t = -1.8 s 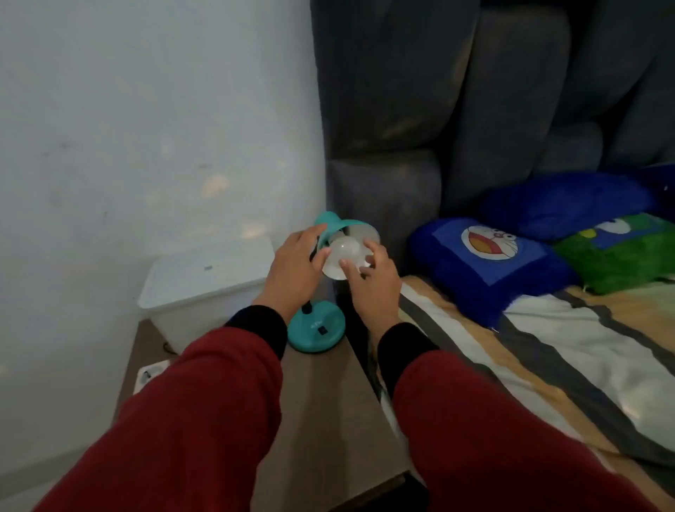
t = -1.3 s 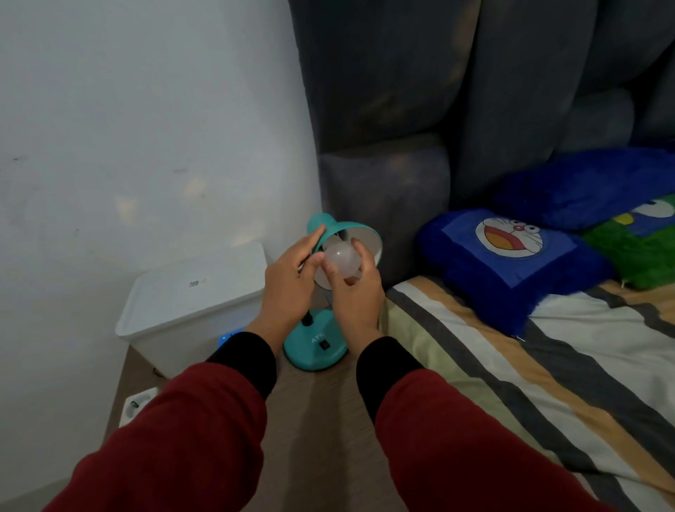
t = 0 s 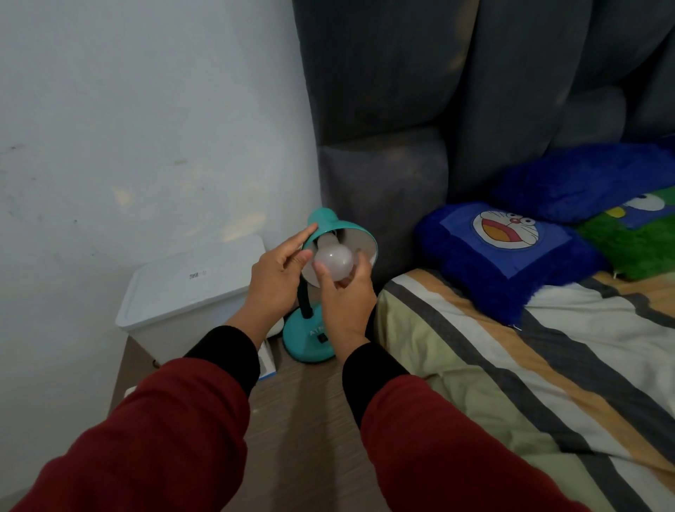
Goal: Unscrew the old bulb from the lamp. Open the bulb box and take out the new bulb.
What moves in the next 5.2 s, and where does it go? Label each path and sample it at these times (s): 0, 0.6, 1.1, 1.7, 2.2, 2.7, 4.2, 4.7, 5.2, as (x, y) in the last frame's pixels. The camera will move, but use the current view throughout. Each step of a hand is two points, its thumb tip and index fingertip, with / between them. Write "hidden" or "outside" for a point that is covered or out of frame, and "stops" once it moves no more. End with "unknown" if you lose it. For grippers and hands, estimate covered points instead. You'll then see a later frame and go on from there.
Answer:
white light bulb: (334, 259) (336, 259) (331, 260) (334, 260) (333, 263) (337, 263) (307, 365) (281, 378) (276, 377)
blue and white bulb box: (267, 362) (267, 362) (267, 362) (267, 362) (267, 362) (267, 362) (267, 362) (267, 362) (247, 348)
left hand: (308, 247)/(313, 220) (311, 249)/(317, 221) (309, 249)/(316, 221) (311, 249)/(317, 221) (311, 249)/(317, 222) (310, 249)/(317, 221) (205, 378)/(202, 372) (226, 358)/(209, 349) (226, 351)/(216, 342)
right hand: (311, 263)/(355, 243) (316, 267)/(358, 237) (319, 277)/(338, 236) (327, 279)/(343, 236) (311, 271)/(348, 245) (325, 282)/(341, 242) (295, 374)/(326, 345) (266, 385)/(294, 366) (262, 376)/(294, 351)

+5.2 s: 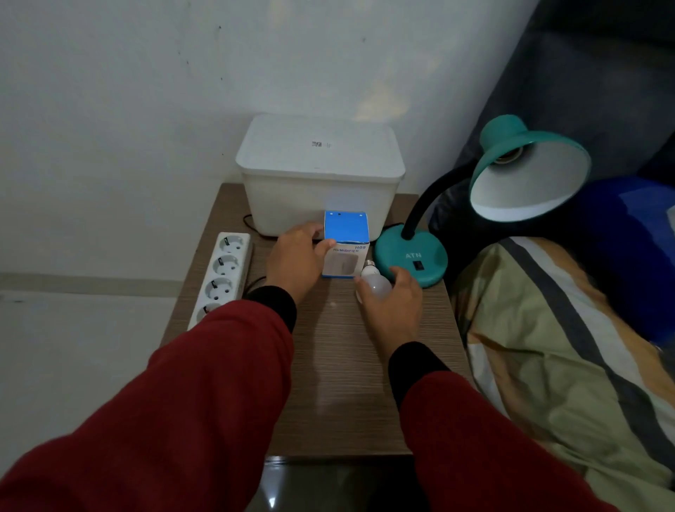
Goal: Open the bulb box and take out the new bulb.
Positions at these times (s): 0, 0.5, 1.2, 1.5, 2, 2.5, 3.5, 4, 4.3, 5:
white light bulb: hidden hidden (344, 230) (344, 230) (345, 228) (368, 223) (421, 225) (411, 226) (411, 227) (527, 219)
left hand: (333, 236)/(322, 223) (329, 236)/(323, 224) (330, 238)/(341, 174) (336, 237)/(338, 166) (338, 238)/(334, 164) (337, 238)/(335, 163) (342, 236)/(345, 219) (337, 234)/(340, 221) (338, 236)/(342, 225) (416, 171)/(427, 129)
right hand: (359, 276)/(392, 266) (361, 244)/(376, 225) (366, 217)/(377, 179) (347, 227)/(357, 209) (329, 235)/(345, 209) (366, 220)/(373, 185) (414, 201)/(426, 205) (402, 204)/(416, 208) (402, 204)/(416, 208) (521, 226)/(530, 191)

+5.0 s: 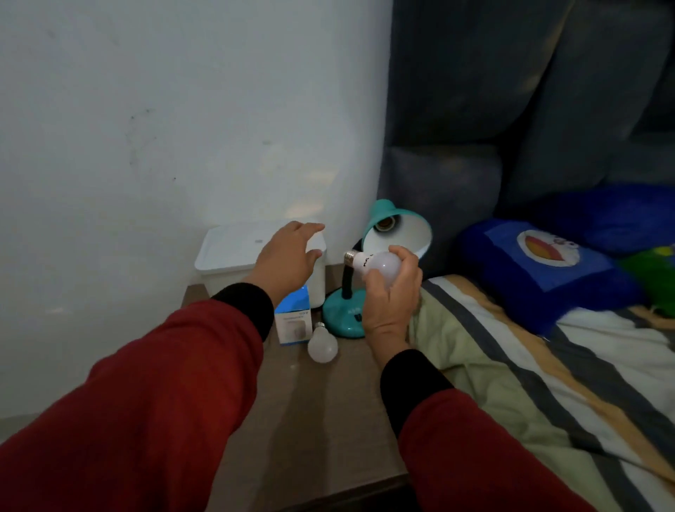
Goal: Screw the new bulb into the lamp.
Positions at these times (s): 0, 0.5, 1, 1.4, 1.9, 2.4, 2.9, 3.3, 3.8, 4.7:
white light bulb: (378, 266) (409, 250) (394, 241) (394, 240) (393, 242) (396, 241) (396, 238) (394, 241) (397, 239) (391, 239)
left hand: (318, 249)/(320, 221) (372, 228)/(390, 205) (366, 226)/(386, 207) stops
right hand: (372, 271)/(386, 248) (387, 247)/(419, 243) (375, 246)/(405, 228) (377, 246)/(409, 227) (380, 239)/(406, 240) (381, 246)/(415, 233) (380, 238)/(409, 239) (376, 244)/(416, 231) (383, 236)/(406, 240) (384, 234)/(398, 245)

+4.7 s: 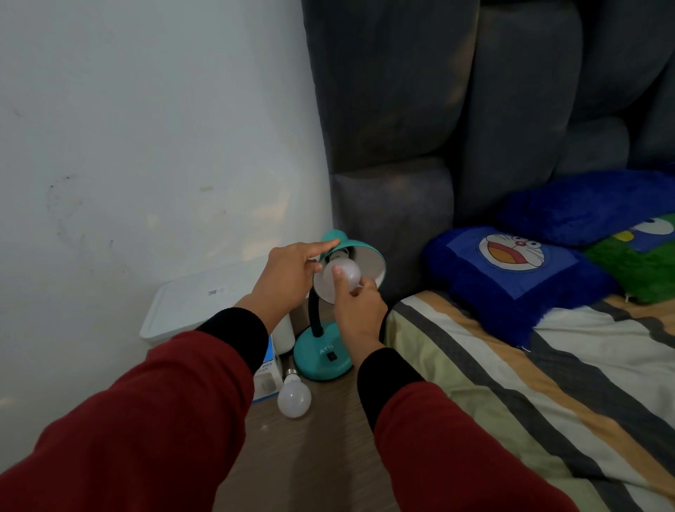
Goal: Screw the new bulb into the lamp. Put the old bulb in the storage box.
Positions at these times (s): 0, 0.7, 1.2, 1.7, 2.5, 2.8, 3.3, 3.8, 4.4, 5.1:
white storage box lid: (210, 295) (210, 295) (210, 295) (210, 295) (210, 295) (210, 295) (210, 295) (214, 294) (203, 280) (216, 390)
left hand: (313, 262)/(334, 239) (315, 263)/(335, 239) (316, 262)/(336, 239) (322, 265)/(332, 234) (213, 340)/(190, 330) (140, 338)/(121, 334) (176, 313)/(155, 294) (181, 306)/(163, 296) (168, 291)/(150, 283) (170, 421)/(143, 391)
right hand: (333, 269)/(354, 276) (329, 277)/(365, 256) (336, 266)/(356, 268) (348, 260)/(356, 280) (297, 334)/(316, 310) (245, 316)/(272, 300) (241, 291)/(252, 262) (244, 286)/(267, 268) (235, 272)/(262, 256) (267, 385)/(300, 345)

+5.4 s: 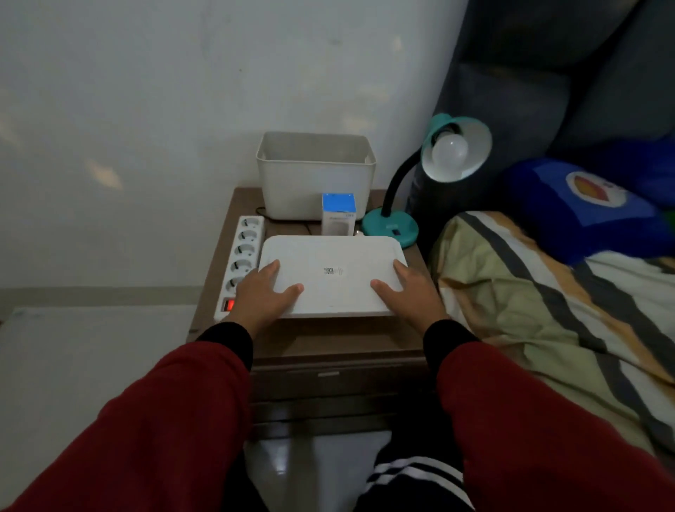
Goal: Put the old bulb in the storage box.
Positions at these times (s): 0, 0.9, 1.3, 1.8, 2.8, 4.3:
white light bulb: (359, 233) (359, 233) (359, 233) (359, 233) (371, 172) (331, 163)
white storage box lid: (332, 274) (332, 303) (333, 311) stops
left hand: (301, 282)/(274, 259) (303, 321)/(278, 297) (300, 297)/(276, 289) (294, 238)/(281, 239) (286, 182)/(274, 179) (297, 167)/(287, 166)
right hand: (374, 281)/(398, 261) (368, 311)/(390, 298) (382, 303)/(392, 293) (354, 240)/(376, 212) (360, 171)/(374, 159) (326, 163)/(334, 147)

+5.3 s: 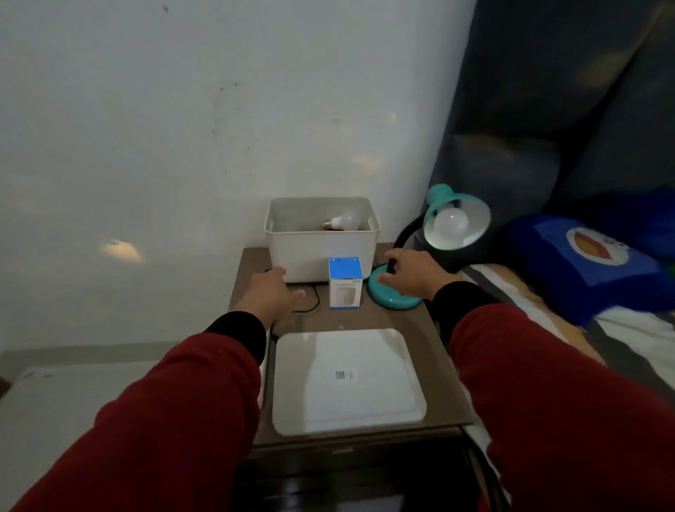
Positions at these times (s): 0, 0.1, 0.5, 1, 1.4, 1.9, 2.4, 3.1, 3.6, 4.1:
white storage box lid: (345, 378) (345, 378) (345, 378) (344, 361) (334, 304) (321, 221) (319, 217) (321, 214) (321, 215) (317, 209)
left hand: (302, 289)/(282, 269) (307, 311)/(282, 284) (321, 393)/(292, 358) (324, 393)/(292, 367) (311, 333)/(274, 302) (294, 236)/(266, 212) (294, 219)/(273, 210) (295, 217)/(278, 214) (294, 218)/(275, 213) (264, 230)/(248, 231)
right hand: (377, 277)/(385, 260) (376, 304)/(389, 272) (379, 391)/(399, 348) (384, 380)/(405, 351) (376, 320)/(398, 295) (352, 228)/(373, 218) (350, 213)/(364, 211) (353, 213)/(368, 218) (357, 215)/(365, 219) (360, 220)/(367, 220)

